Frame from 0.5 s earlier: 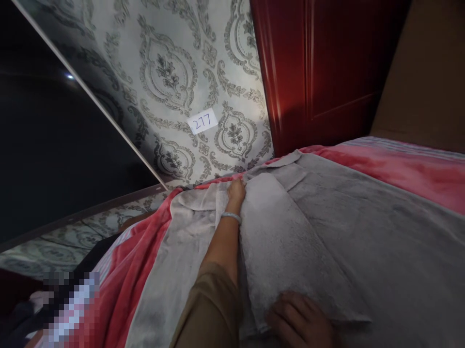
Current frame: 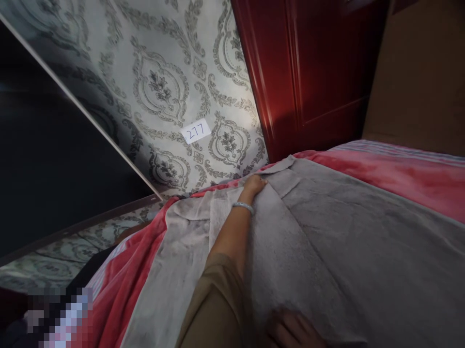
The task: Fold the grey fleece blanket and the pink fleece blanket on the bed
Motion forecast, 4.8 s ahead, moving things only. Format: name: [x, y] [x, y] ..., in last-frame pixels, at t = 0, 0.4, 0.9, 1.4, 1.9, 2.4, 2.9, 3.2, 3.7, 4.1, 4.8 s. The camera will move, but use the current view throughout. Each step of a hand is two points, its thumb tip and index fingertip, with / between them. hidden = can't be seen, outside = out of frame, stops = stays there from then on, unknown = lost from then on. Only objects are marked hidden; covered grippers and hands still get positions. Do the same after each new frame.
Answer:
grey fleece blanket: [272, 251] [273, 250] [263, 256] [263, 256] [263, 256] [263, 256] [262, 255] [263, 253] [265, 261] [265, 264] [265, 254]
left hand: [267, 181]/[266, 184] [266, 182]/[266, 184] [272, 227]/[268, 208] [279, 260]/[272, 231] [274, 282]/[267, 250] [273, 283]/[268, 250] [252, 294]/[242, 263] [258, 294]/[247, 259] [257, 243]/[251, 227] [257, 244]/[251, 231] [253, 297]/[248, 279]

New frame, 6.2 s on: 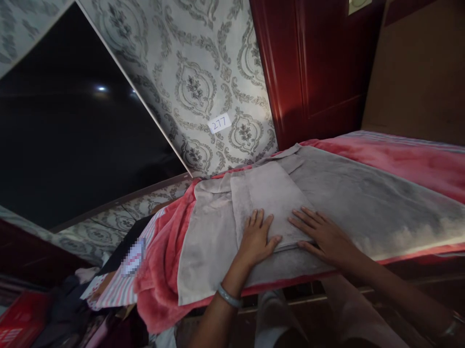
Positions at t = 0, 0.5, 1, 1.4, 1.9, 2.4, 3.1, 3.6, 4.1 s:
grey fleece blanket: [269, 203] [269, 203] [269, 203] [269, 205] [273, 218] [279, 220] [280, 220] [278, 219] [276, 218]
left hand: [281, 240]/[273, 217] [274, 254]/[277, 231] [261, 245]/[271, 232] [262, 241]/[272, 234] [252, 239]/[256, 237] [262, 223]/[258, 214] [265, 223]/[263, 215] [262, 227]/[262, 215] [283, 278]/[291, 254]
right hand: [297, 241]/[286, 221] [305, 244]/[293, 221] [302, 243]/[289, 225] [319, 236]/[292, 222] [327, 262]/[303, 246] [315, 204]/[314, 208] [302, 214]/[299, 200] [299, 240]/[291, 219] [329, 270]/[318, 232]

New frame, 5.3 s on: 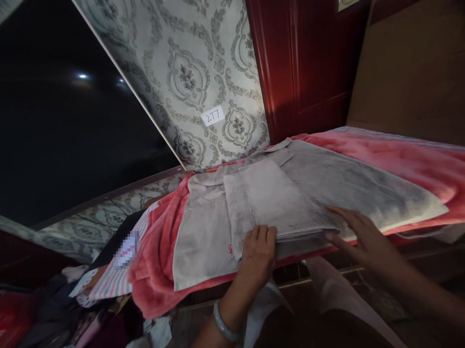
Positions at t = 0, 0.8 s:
left hand: [264, 242]/[274, 230] [226, 240]/[229, 217]
right hand: [324, 232]/[321, 209] [310, 210]/[289, 203]

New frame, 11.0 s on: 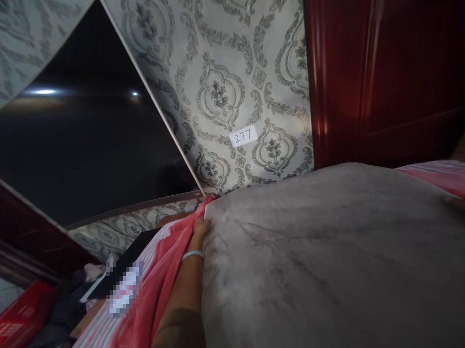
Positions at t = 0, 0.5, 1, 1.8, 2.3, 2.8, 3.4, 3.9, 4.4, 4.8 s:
grey fleece blanket: [331, 256] [319, 240] [320, 252] stops
left hand: [210, 218]/[209, 220] [207, 214]/[207, 217] [253, 207]/[251, 197] [236, 212]/[233, 206] [276, 225]/[275, 210] unknown

